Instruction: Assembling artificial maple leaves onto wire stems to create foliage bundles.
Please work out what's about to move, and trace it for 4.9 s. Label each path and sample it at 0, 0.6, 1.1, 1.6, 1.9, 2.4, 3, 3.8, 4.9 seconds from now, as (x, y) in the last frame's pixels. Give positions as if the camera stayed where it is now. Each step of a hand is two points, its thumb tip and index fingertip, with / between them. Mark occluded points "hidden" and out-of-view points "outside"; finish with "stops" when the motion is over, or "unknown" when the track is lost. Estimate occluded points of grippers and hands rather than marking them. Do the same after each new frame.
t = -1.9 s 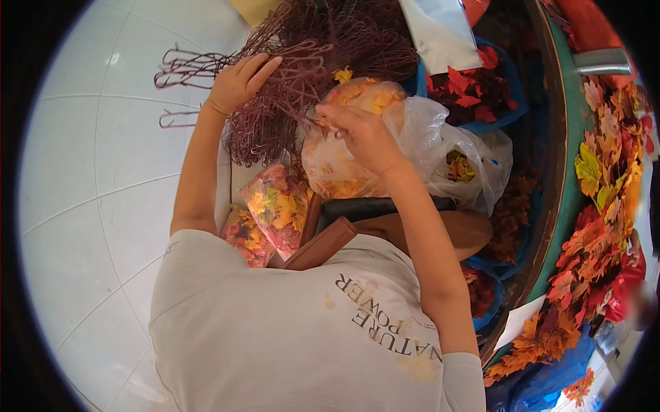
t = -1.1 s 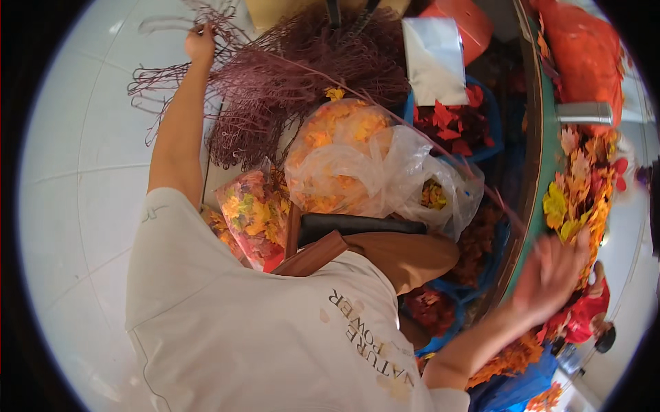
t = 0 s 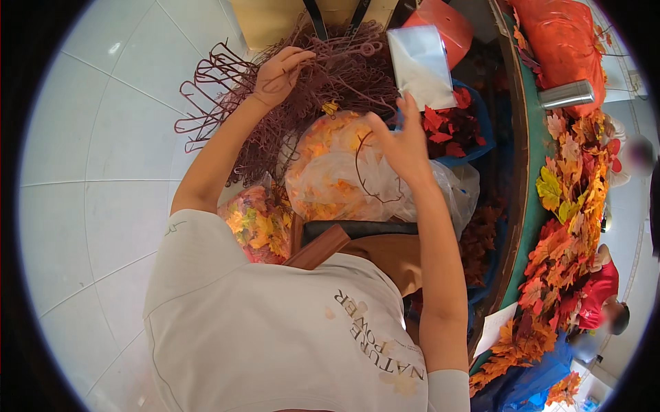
brown branched wire stem: (361, 154) (461, 210) (411, 185) (386, 249) (378, 250) (421, 183) (459, 335) (424, 397) (480, 365)
tangled bunch of brown wire stems: (253, 82) (212, 88) (253, 71) (271, 115) (271, 115) hidden hidden hidden hidden
left hand: (299, 63)/(312, 50) (194, 51)/(197, 45) (250, 14)/(249, 3) (281, 71)/(274, 70) (367, 152)/(354, 152) (415, 195)/(418, 187) (440, 337)/(448, 335) (460, 364)/(452, 360) (484, 367)/(484, 366)
right hand: (382, 114)/(404, 93) (502, 244)/(500, 261) (496, 336)/(486, 348) (460, 360)/(447, 369) (442, 366)/(429, 374) (415, 355)/(446, 340) (449, 344)/(456, 342) outside (324, 400)/(327, 397)

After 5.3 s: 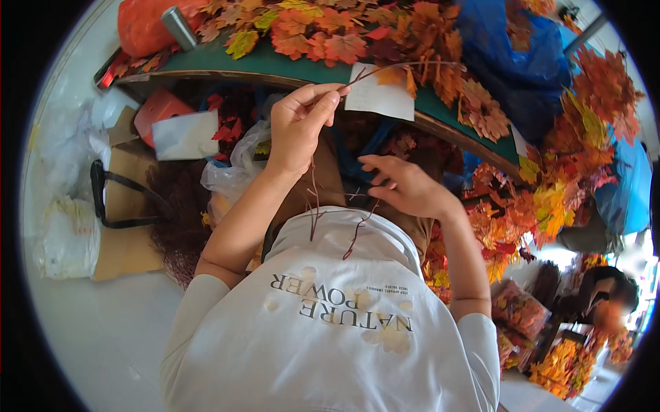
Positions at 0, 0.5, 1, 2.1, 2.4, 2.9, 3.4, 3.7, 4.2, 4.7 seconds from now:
brown branched wire stem: (320, 113) (241, 182) (313, 213) (367, 177) (369, 180) (307, 149) (322, 175) (327, 156) (314, 203) (341, 209)
left hand: (336, 94)/(345, 87) (223, 108)/(232, 100) (299, 162)/(284, 174) (232, 129)/(236, 133) (233, 127)/(238, 133) (324, 201)/(311, 206) (348, 227)/(351, 220) (294, 138)/(315, 149) (298, 162)/(312, 167) (320, 223)/(328, 220)
right hand: (379, 188)/(370, 159) (374, 196)/(362, 183) (381, 197)/(373, 197) (484, 210)/(479, 200) (470, 209)/(464, 202) (449, 226)/(441, 198) (338, 158)/(331, 148) (355, 210)/(337, 197) (363, 169)/(355, 152) (331, 153)/(319, 143)

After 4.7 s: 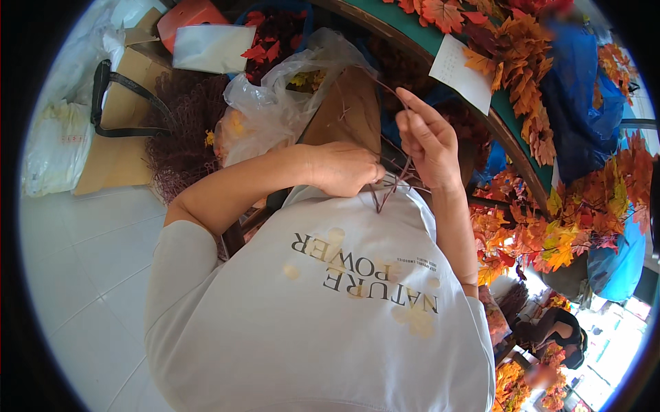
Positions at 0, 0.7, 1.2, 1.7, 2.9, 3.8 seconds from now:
brown branched wire stem: (397, 175) (368, 102) (394, 112) (420, 105) (379, 74) (392, 89)
coral red maple leaf: (442, 14) (442, 14) (442, 14) (442, 14) (442, 14) (398, 29)
left hand: (363, 181)/(370, 180) (350, 59)/(360, 55) (391, 87)/(406, 82) (431, 88)/(437, 88) (379, 63)/(381, 53) (397, 66)/(398, 54)
right hand: (416, 115)/(399, 98) (411, 126)/(419, 101) (439, 67)/(422, 73) (472, 55)/(454, 52) (462, 1)/(463, 4) (428, 56)/(425, 51)

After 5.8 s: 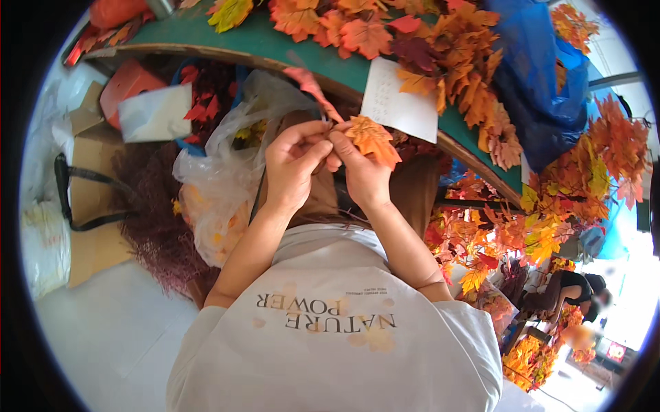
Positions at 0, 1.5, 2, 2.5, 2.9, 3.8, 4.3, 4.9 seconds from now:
brown branched wire stem: (335, 170) (283, 146) (260, 139) (273, 140) (305, 145) (324, 169) (328, 171) (321, 167)
coral red maple leaf: (311, 89) (237, 79) (211, 81) (222, 69) (268, 44) (313, 61) (319, 65) (321, 72)
orange maple leaf: (371, 139) (244, 118) (218, 115) (220, 119) (238, 116) (264, 118) (272, 121) (272, 130)
yellow-green maple leaf: hidden outside outside outside (307, 73) (308, 93) (312, 96) (333, 104)
yellow-green maple leaf: hidden hidden hidden outside (362, 74) (360, 118) (365, 123) (364, 133)
left hand: (329, 142)/(328, 123) (270, 121)/(266, 110) (242, 116)/(239, 108) (254, 114)/(252, 102) (290, 120)/(291, 102) (317, 138)/(317, 121) (320, 138)/(320, 124) (320, 140)/(318, 129)
right hand: (338, 135)/(341, 128) outside outside outside (327, 101)/(323, 97) (337, 125)/(334, 123) (338, 130)/(338, 124) (331, 139)/(332, 129)

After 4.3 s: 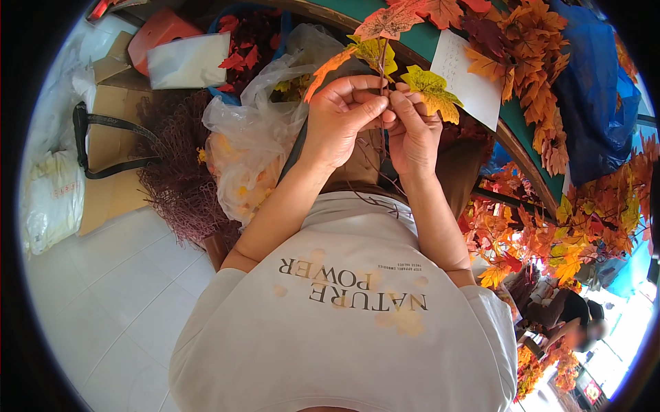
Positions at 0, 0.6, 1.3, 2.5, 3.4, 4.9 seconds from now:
brown branched wire stem: (384, 136) (375, 130) (370, 122) (378, 142) (380, 148) (351, 98)
coral red maple leaf: (387, 23) (387, 31) (381, 39) (415, 49) (416, 57) (269, 95)
orange maple leaf: (328, 71) (326, 81) (324, 87) (341, 81) (344, 88) (299, 116)
yellow-green maple leaf: (373, 54) (394, 66) (386, 69) (420, 83) (422, 93) (305, 71)
yellow-green maple leaf: (431, 93) (427, 103) (417, 115) (430, 127) (431, 132) (288, 92)
left hand: (381, 99)/(382, 84) (379, 101)/(378, 88) (372, 105)/(373, 94) (384, 110)/(387, 102) (385, 113)/(386, 105) (353, 111)/(355, 103)
right hand: (400, 94)/(401, 88) (391, 102)/(392, 91) (382, 109)/(383, 100) (395, 115)/(388, 120) (398, 118)/(392, 119) (360, 152)/(362, 128)

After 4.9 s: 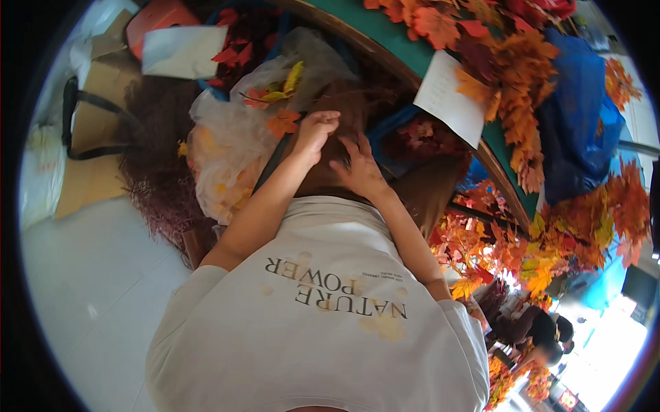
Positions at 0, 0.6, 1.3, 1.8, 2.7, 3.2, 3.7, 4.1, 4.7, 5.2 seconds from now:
brown branched wire stem: (335, 108) (324, 116) (377, 157) (363, 119) (344, 120) (350, 130) (367, 138) (367, 154) (368, 152) (366, 157)
coral red maple leaf: (256, 98) (295, 65) (402, 5) outside (343, 4) outside (291, 12) (301, 21) (311, 20) hidden
orange maple leaf: (283, 122) (241, 120) (362, 66) (393, 31) (364, 59) (367, 57) (355, 56) (368, 61) (354, 65) (359, 64)
yellow-green maple leaf: (293, 77) (270, 73) (418, 54) (337, 14) (347, 19) (345, 15) (317, 26) (330, 37) (350, 35) (357, 41)
yellow-green maple leaf: (274, 97) (258, 93) (468, 93) (306, 89) (312, 45) (312, 45) (309, 67) (331, 80) (352, 74) (344, 87)
orange-brown maple leaf: hidden hidden hidden hidden (533, 36) (541, 37) (502, 77) (430, 104) (424, 110) (423, 128)
orange-brown maple leaf: hidden hidden hidden hidden (481, 32) (491, 43) (435, 32) (372, 72) (375, 72) (378, 73)
left hand: (335, 121)/(338, 114) (275, 83)/(292, 80) (363, 171)/(392, 160) (344, 90)/(348, 82) (342, 94)/(349, 85) (350, 95)/(357, 86) (364, 104)/(365, 91) (374, 118)/(374, 105) stops
right hand: (339, 161)/(343, 138) (399, 197)/(379, 186) (383, 124)/(375, 114) (383, 90)/(382, 70) (510, 35)/(510, 35) (527, 43)/(522, 45) (477, 71)/(473, 70) (401, 105)/(394, 105) (396, 108)/(387, 107) (392, 116)/(387, 110)

